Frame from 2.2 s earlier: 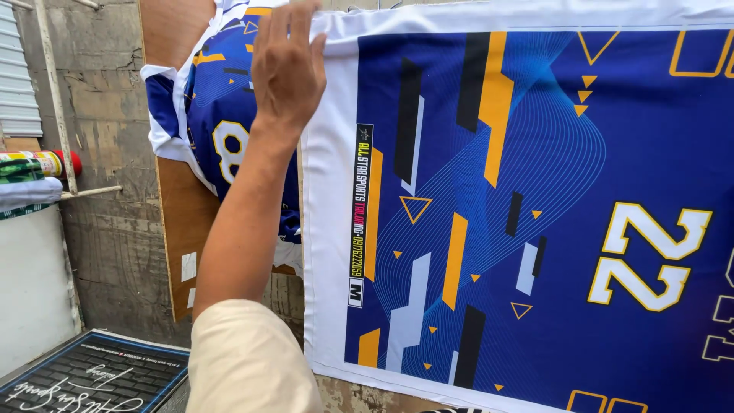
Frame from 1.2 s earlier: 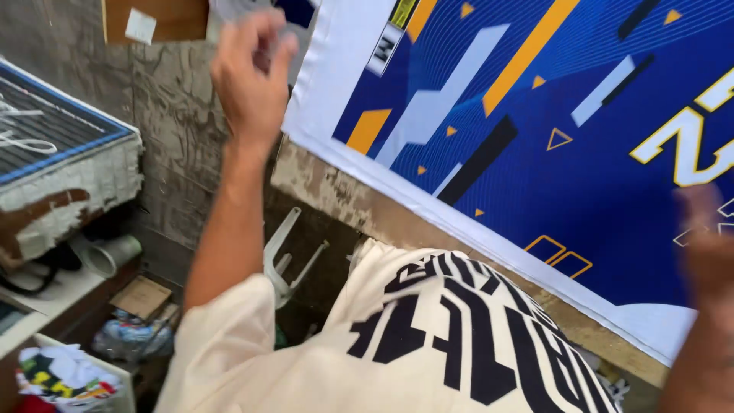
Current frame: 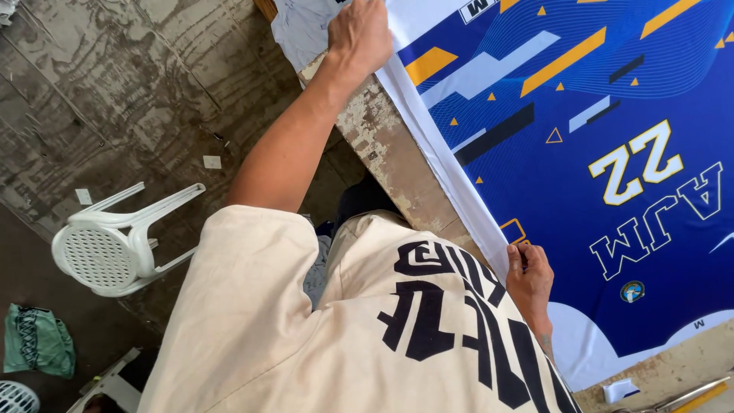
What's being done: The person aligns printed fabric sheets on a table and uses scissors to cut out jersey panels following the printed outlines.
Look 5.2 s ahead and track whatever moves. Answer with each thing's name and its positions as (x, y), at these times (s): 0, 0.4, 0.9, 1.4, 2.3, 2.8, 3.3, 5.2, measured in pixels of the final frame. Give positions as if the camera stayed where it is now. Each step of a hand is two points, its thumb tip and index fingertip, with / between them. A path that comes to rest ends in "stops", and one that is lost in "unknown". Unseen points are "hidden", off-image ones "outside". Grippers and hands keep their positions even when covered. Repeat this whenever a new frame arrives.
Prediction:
uncut blue number 22 jersey sheet with white border: (585, 143) (587, 144) (577, 175) (578, 179) (631, 151) (639, 98) (611, 95) (643, 82)
left hand: (383, 35)/(380, 17) (374, 33)/(377, 37) (374, 33)/(368, 28) (367, 37)/(363, 43) (553, 49)/(562, 38) outside outside outside
right hand: (513, 246)/(515, 254) (514, 248)/(514, 252) (515, 246)/(518, 253) (510, 253)/(514, 256) (616, 273)/(644, 285) (620, 174)/(661, 185) (577, 204)/(567, 219) unknown

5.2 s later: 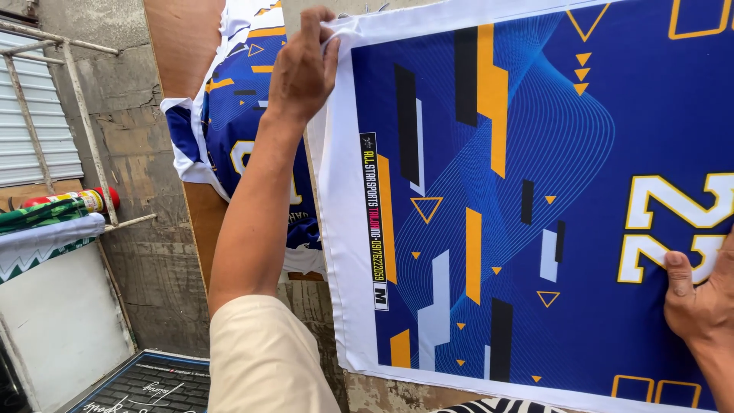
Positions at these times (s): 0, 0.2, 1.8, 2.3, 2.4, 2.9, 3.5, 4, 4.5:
uncut blue number 22 jersey sheet with white border: (562, 206) (580, 205) (601, 167) (592, 195) (590, 201) (580, 231) (583, 294) (607, 191) (607, 191)
left hand: (334, 38)/(328, 24) (327, 40)/(327, 10) (361, 7)/outside unknown

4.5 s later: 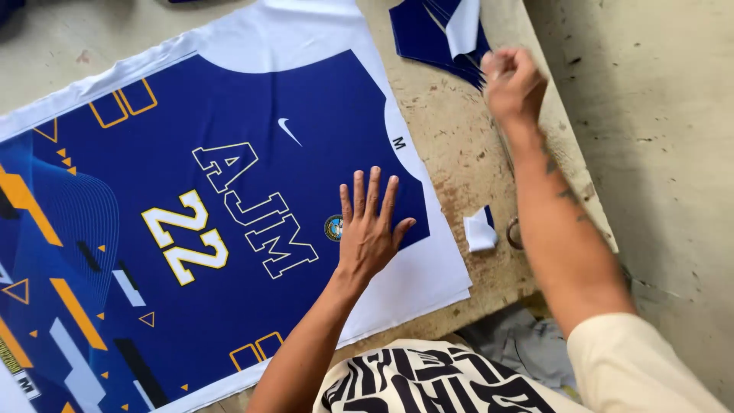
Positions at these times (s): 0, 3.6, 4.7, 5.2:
cut blue number 23 jersey panel: hidden (76, 47) outside outside
left hand: (414, 219)/(395, 178) outside outside unknown

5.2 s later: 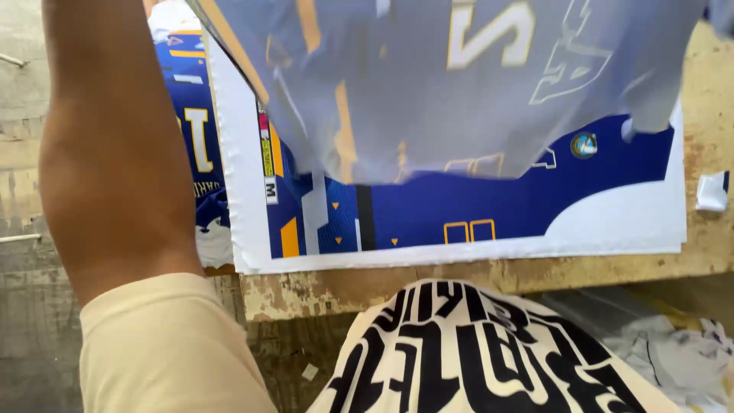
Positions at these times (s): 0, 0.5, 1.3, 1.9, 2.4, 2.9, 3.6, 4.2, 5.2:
cut blue number 23 jersey panel: (381, 53) (437, 77) (436, 110) (426, 139) (415, 191) (423, 176) (422, 140) (429, 116) (450, 125)

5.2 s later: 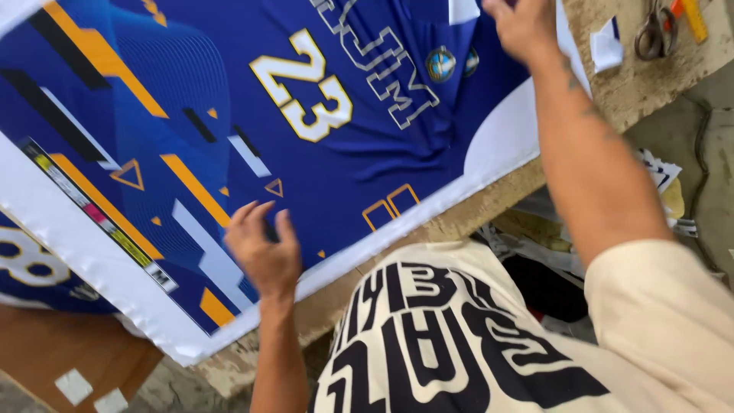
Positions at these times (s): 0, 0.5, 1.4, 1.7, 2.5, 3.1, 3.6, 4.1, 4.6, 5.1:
cut blue number 23 jersey panel: (283, 128) (281, 137) (276, 109) (268, 104) (267, 113) (283, 94) (282, 115) (280, 109) (296, 80) (299, 89)
left hand: (279, 210)/(269, 205) (433, 169)/(434, 146) (463, 186)/(458, 167) (456, 167)/(449, 165) (419, 113)/(407, 96) (348, 1)/outside outside outside outside (549, 91)/(545, 36)

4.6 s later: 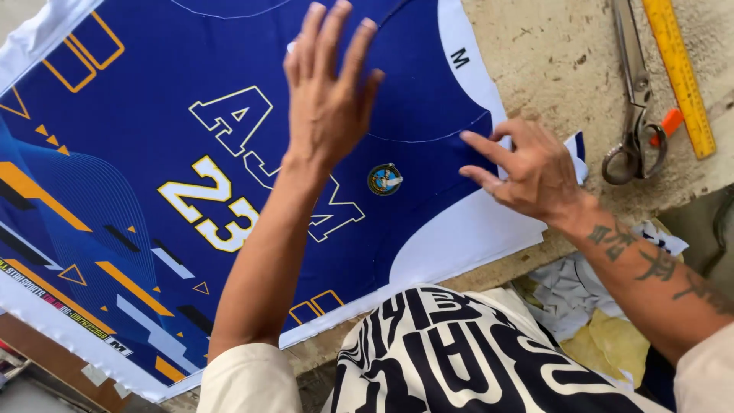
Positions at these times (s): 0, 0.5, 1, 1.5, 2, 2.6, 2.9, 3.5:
cut blue number 23 jersey panel: (212, 201) (215, 210) (215, 210) (215, 210) (215, 210) (260, 232) (270, 268) (225, 283)
left hand: (375, 68)/(367, 27) (480, 226)/(476, 174) (449, 230)/(427, 186) (275, 310)/(235, 317) (219, 370)/(177, 381) (170, 369)/(171, 374) (159, 380)/(159, 387) (327, 328)/(318, 323)
right hand: (474, 152)/(476, 120) (482, 112)/(506, 70) (382, 49)/outside (337, 221)/(333, 159) (322, 280)/(308, 241) (342, 276)/(347, 238) (423, 246)/(443, 224) (509, 238)/(526, 225)

